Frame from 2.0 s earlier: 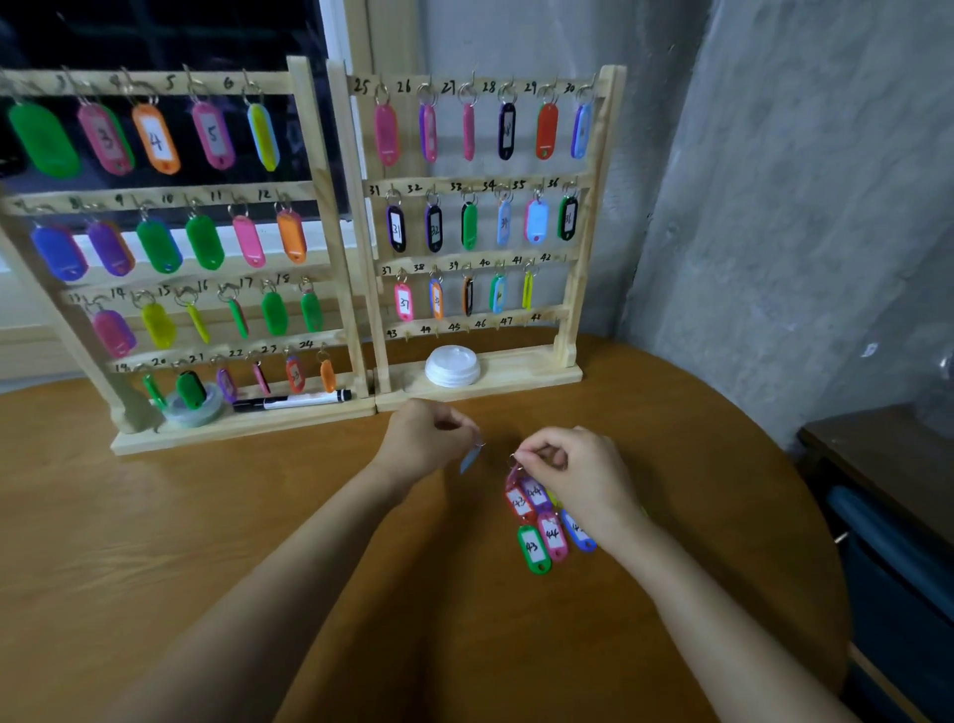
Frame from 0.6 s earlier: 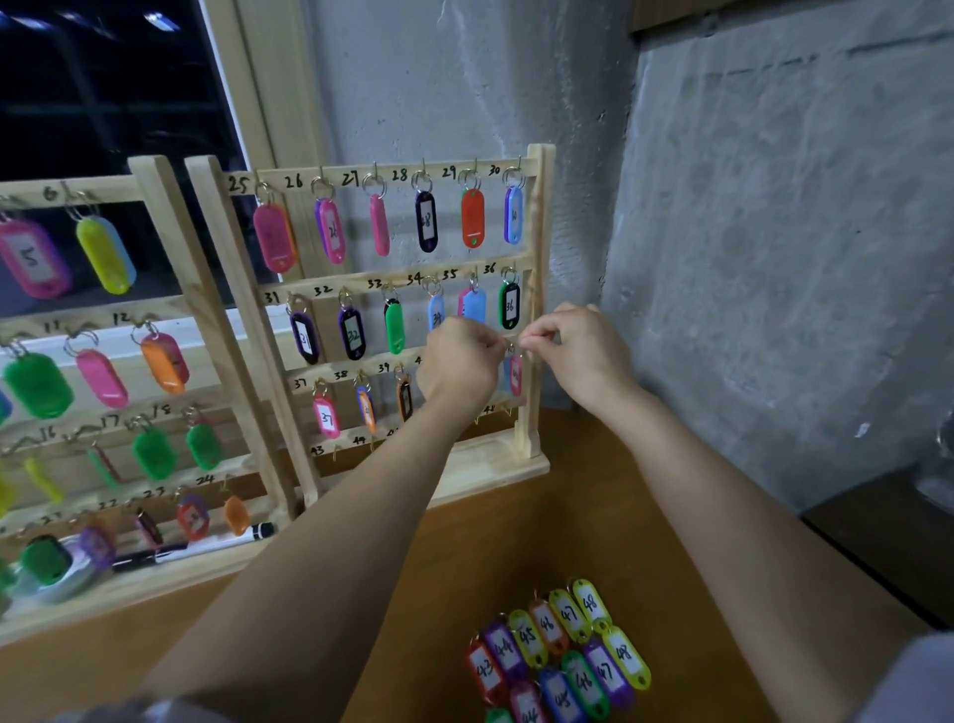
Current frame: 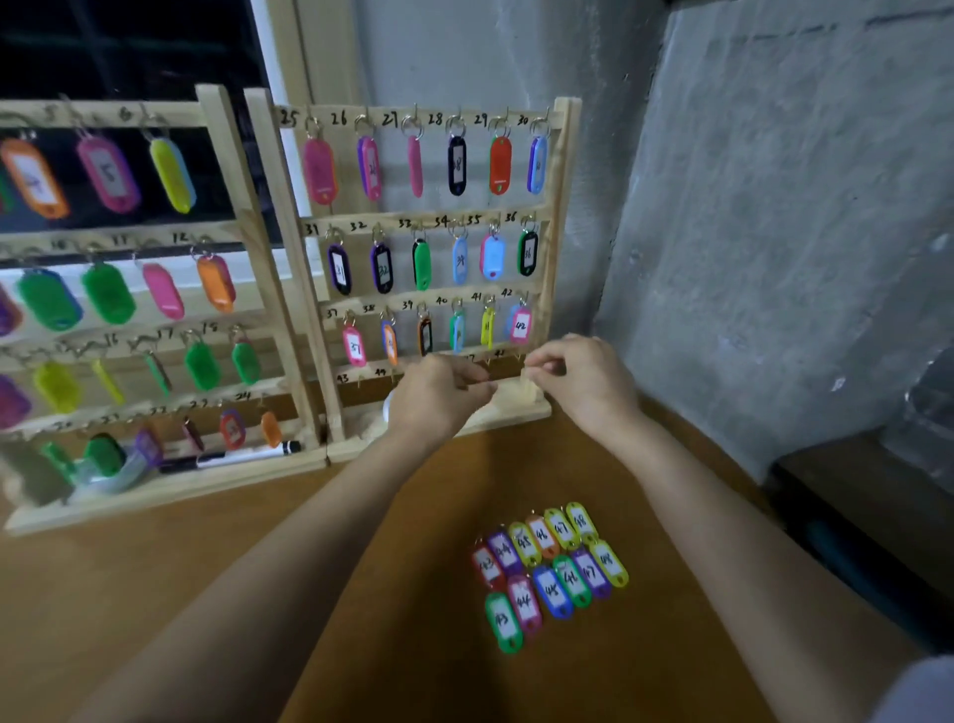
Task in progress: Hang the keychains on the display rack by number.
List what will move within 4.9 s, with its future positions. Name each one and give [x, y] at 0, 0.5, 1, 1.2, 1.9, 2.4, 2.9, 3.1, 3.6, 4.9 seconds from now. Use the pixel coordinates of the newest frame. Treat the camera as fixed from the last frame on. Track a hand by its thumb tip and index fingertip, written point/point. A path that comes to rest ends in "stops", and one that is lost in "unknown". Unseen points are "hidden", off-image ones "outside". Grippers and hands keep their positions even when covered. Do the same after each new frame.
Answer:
red key tag 43: [486, 565] [486, 565] [478, 565] [474, 563] [399, 506] [360, 409] stops
green key tag 43: [504, 622] [504, 622] [504, 622] [504, 612] [431, 507] [380, 438] [361, 404] [368, 405] [360, 410] [360, 410]
left hand: [493, 381]/[487, 379] [473, 543]/[469, 526] [467, 534]/[467, 534] [461, 531]/[466, 530] [391, 474]/[399, 479] [352, 383]/[355, 390] [348, 380]/[352, 385] [340, 390]/[346, 395] [380, 455]/[379, 449] [484, 519]/[490, 521]
right hand: [526, 362]/[522, 359] [504, 527]/[501, 520] [482, 588]/[489, 570] [486, 574]/[490, 577] [427, 476]/[432, 482] [375, 405]/[379, 410] [358, 372]/[359, 378] [363, 371]/[365, 378] [408, 448]/[406, 438] [515, 566]/[516, 567]

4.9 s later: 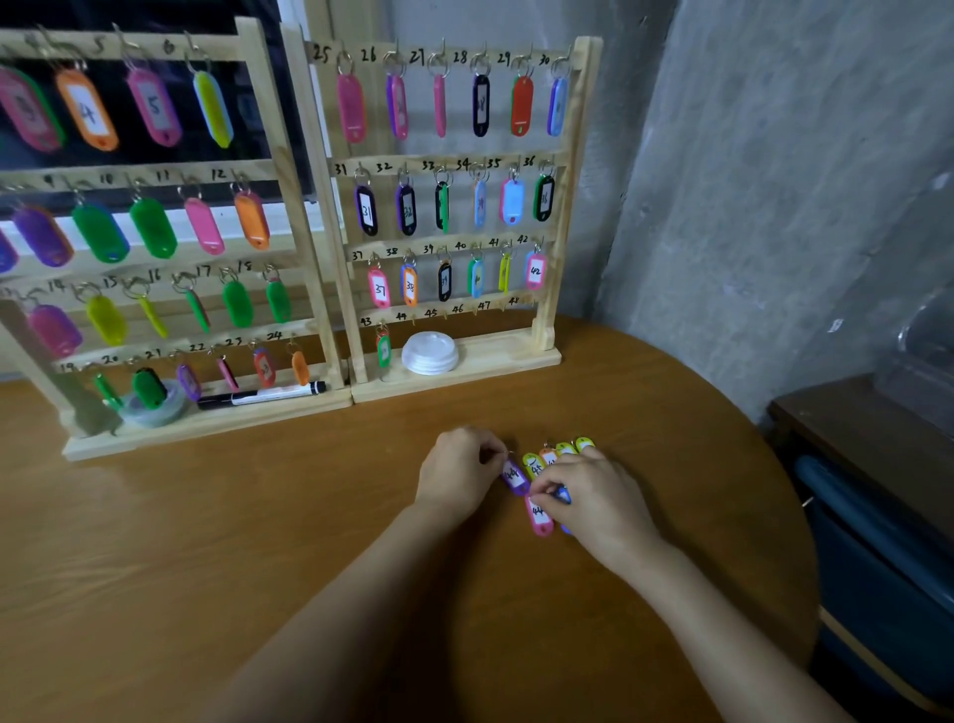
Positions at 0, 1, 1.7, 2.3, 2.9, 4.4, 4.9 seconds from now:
purple key tag 44: [514, 477] [488, 488] [444, 404] [411, 341] [408, 341] [410, 348] hidden
pink key tag 44: [538, 513] [528, 516] [479, 421] [425, 353] [420, 344] stops
yellow key tag 45: [534, 467] [534, 467] [534, 467] [534, 467] [534, 467] [542, 470] [497, 433]
blue key tag 45: [563, 499] [563, 499] [563, 499] [563, 499] [563, 499] [560, 508] [519, 457]
left hand: [500, 450]/[506, 453] [471, 461]/[476, 461] [434, 394]/[443, 399] [403, 315]/[405, 319] [401, 321]/[405, 329] [523, 451]/[527, 451] [498, 419]/[499, 423]
right hand: [530, 488]/[531, 490] [516, 495]/[515, 483] [485, 398]/[482, 405] [423, 324]/[422, 330] [420, 316]/[417, 320] [549, 479]/[550, 481] [531, 437]/[527, 441]

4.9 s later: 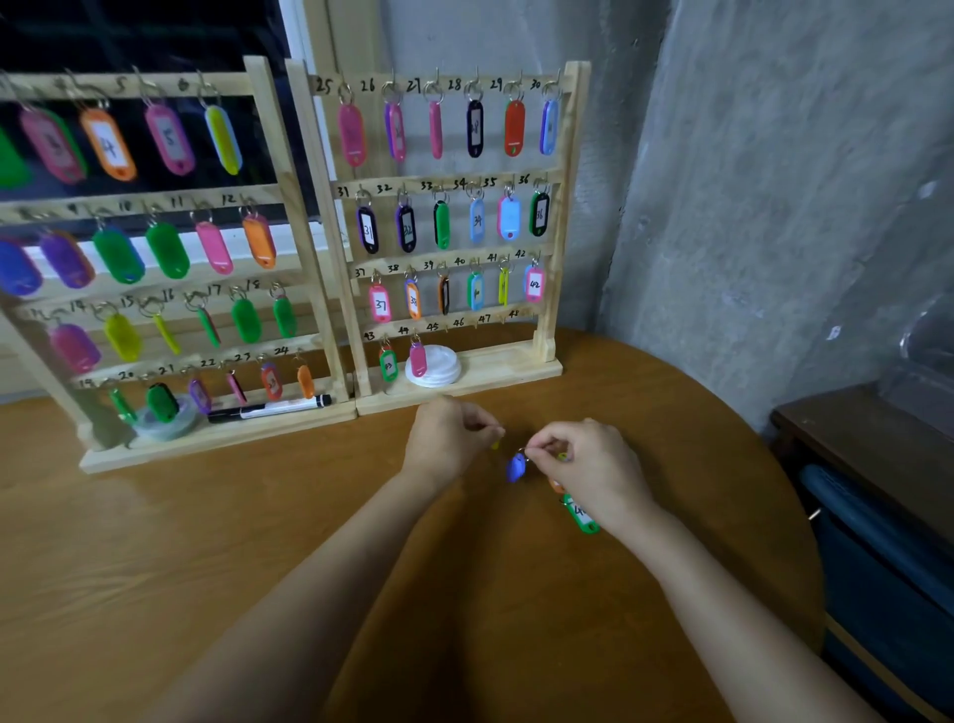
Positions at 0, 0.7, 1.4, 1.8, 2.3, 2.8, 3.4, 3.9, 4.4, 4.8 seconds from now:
yellow key tag 45: [496, 443] [459, 363] [440, 342] [439, 345] [439, 345] hidden hidden hidden hidden hidden
blue key tag 45: [517, 467] [481, 383] [445, 349] stops
orange key tag 46: [556, 484] [556, 484] [556, 484] [556, 484] [556, 484] [556, 484] [548, 469] [492, 421] [482, 359] [477, 336]
green key tag 46: [580, 513] [580, 513] [580, 513] [580, 513] [580, 513] [580, 513] [581, 507] [526, 435] [488, 386] [490, 362]
left hand: [497, 430]/[499, 434] [444, 341]/[447, 346] [431, 329]/[435, 331] [450, 363]/[450, 363] [512, 438]/[512, 436] [552, 455]/[542, 435] [534, 438]/[535, 442] [487, 400]/[491, 404] [468, 342]/[473, 343] [469, 315]/[472, 319]
right hand: [529, 446]/[525, 451] [481, 361]/[480, 367] [449, 315]/[450, 323] [469, 345]/[467, 343] [552, 420]/[549, 419] [556, 504]/[561, 485] [563, 472]/[562, 472] [524, 411]/[522, 411] [492, 356]/[488, 362] [489, 334]/[487, 339]

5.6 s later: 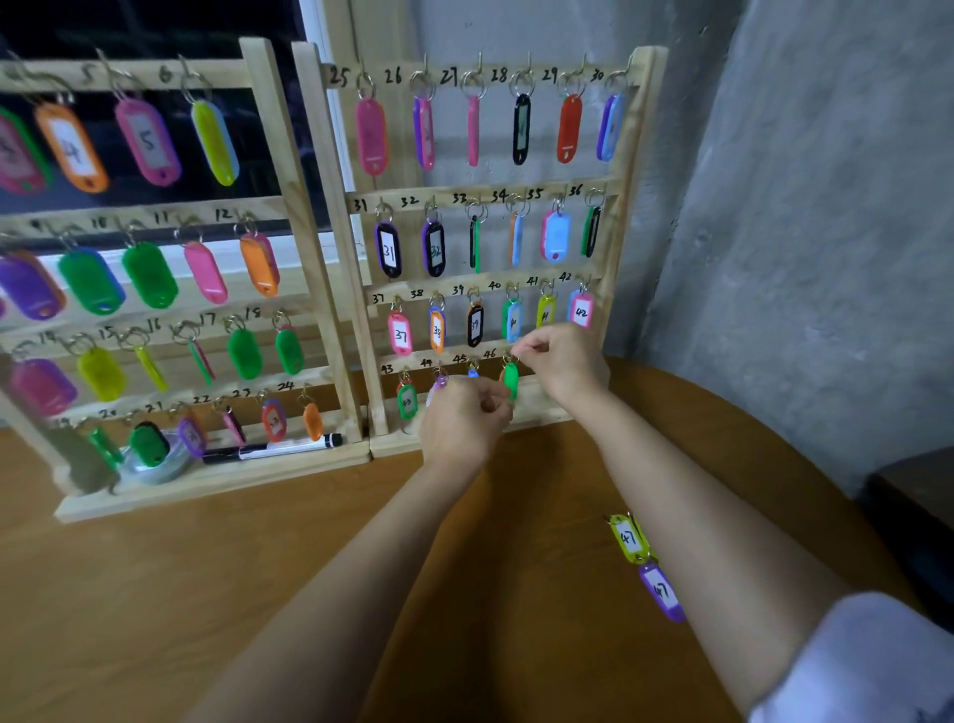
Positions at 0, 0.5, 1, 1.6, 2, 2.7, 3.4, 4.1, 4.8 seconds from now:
yellow key tag 47: [629, 538] [629, 538] [629, 538] [608, 523] [547, 460] [546, 376] [539, 374] stops
purple key tag 47: [662, 592] [662, 592] [662, 592] [647, 564] [588, 470] [561, 394] [539, 377] stops
left hand: [505, 397]/[508, 390] [567, 492]/[566, 484] [614, 525]/[615, 511] [582, 494]/[585, 497] [538, 425]/[542, 432] [538, 339]/[537, 342] [539, 372]/[536, 369] [635, 518]/[629, 491] [624, 496]/[627, 499]
right hand: [517, 343]/[511, 351] [591, 454]/[585, 442] [643, 559]/[643, 539] [635, 522]/[630, 527] [594, 439]/[594, 444] [567, 358]/[564, 364] [555, 355]/[555, 338] [667, 537]/[666, 523] [660, 553]/[668, 553]

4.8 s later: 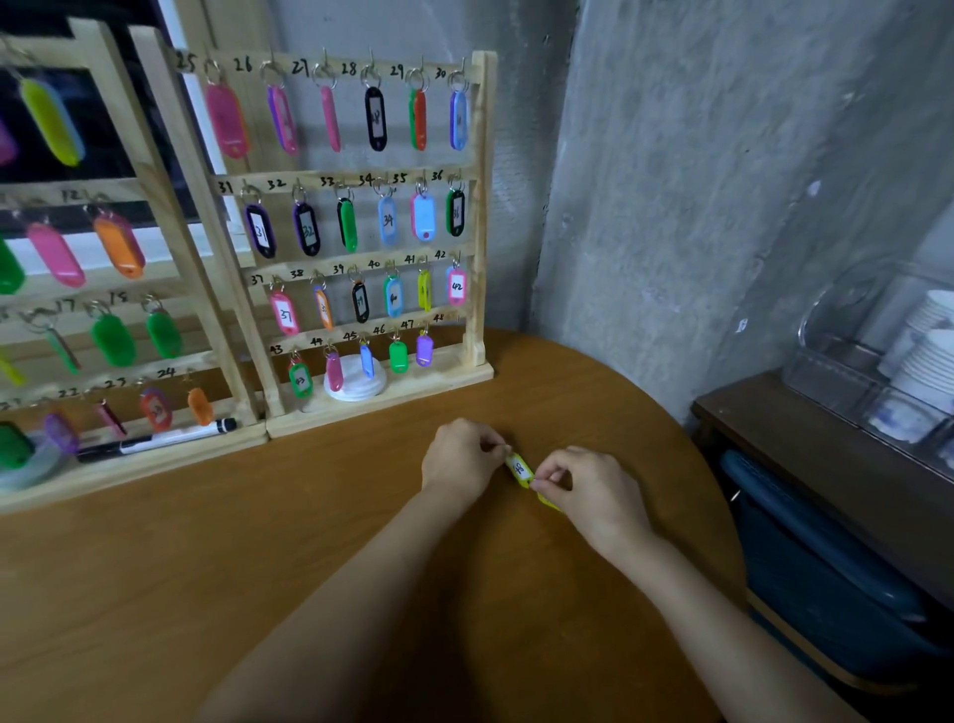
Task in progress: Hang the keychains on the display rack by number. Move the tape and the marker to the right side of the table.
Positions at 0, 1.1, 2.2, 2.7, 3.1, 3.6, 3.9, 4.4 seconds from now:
yellow key tag 48: [519, 468] [465, 344] [453, 342] stops
yellow key tag 48: [549, 499] [480, 382] [457, 343] stops
roll of clear tape: [22, 462] [22, 462] [22, 462] [22, 462] [22, 462] [21, 460] [7, 482] [266, 481]
black and white marker: [158, 440] [158, 440] [158, 440] [158, 440] [158, 440] [152, 445] [159, 450] [389, 453]
left hand: [503, 442]/[506, 446] [453, 314]/[455, 321] [409, 382]/[406, 370] [183, 498]/[181, 486] [22, 507]/outside [43, 466]/[3, 447] [40, 483]/[5, 464] [293, 502]/[270, 478]
right hand: [529, 483]/[535, 482] [484, 348]/[482, 352] [450, 368]/[445, 359] [252, 489]/[243, 484] [133, 464]/[128, 456] [170, 436]/[154, 424] [173, 444]/[161, 431] [393, 459]/[394, 440]

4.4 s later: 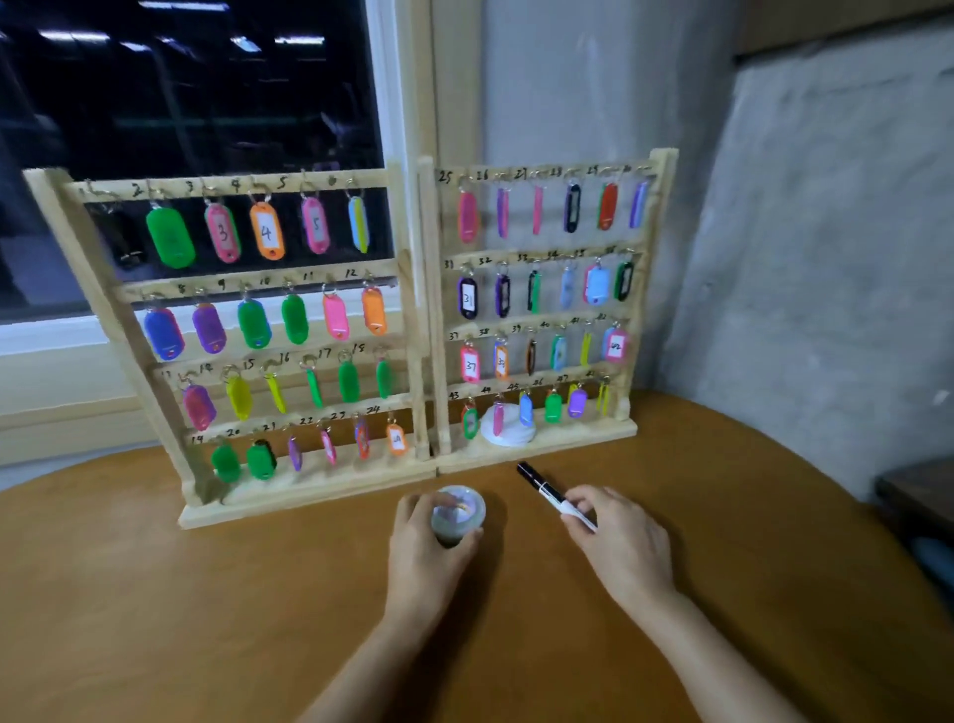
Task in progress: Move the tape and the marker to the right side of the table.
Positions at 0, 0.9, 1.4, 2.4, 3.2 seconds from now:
roll of clear tape: [456, 511] [741, 473] stops
black and white marker: [558, 498] [772, 473] [791, 483] stops
white round lid: [508, 425] [508, 425] [508, 425] [564, 454] [800, 533]
left hand: [478, 534]/[461, 509] [764, 496]/[741, 460] [622, 475]/[608, 448] [561, 476]/[549, 446] [785, 533]/[773, 514]
right hand: [566, 504]/[563, 486] [785, 476]/[782, 470] [645, 457]/[639, 443] [582, 472]/[583, 433] [826, 532]/[823, 510]

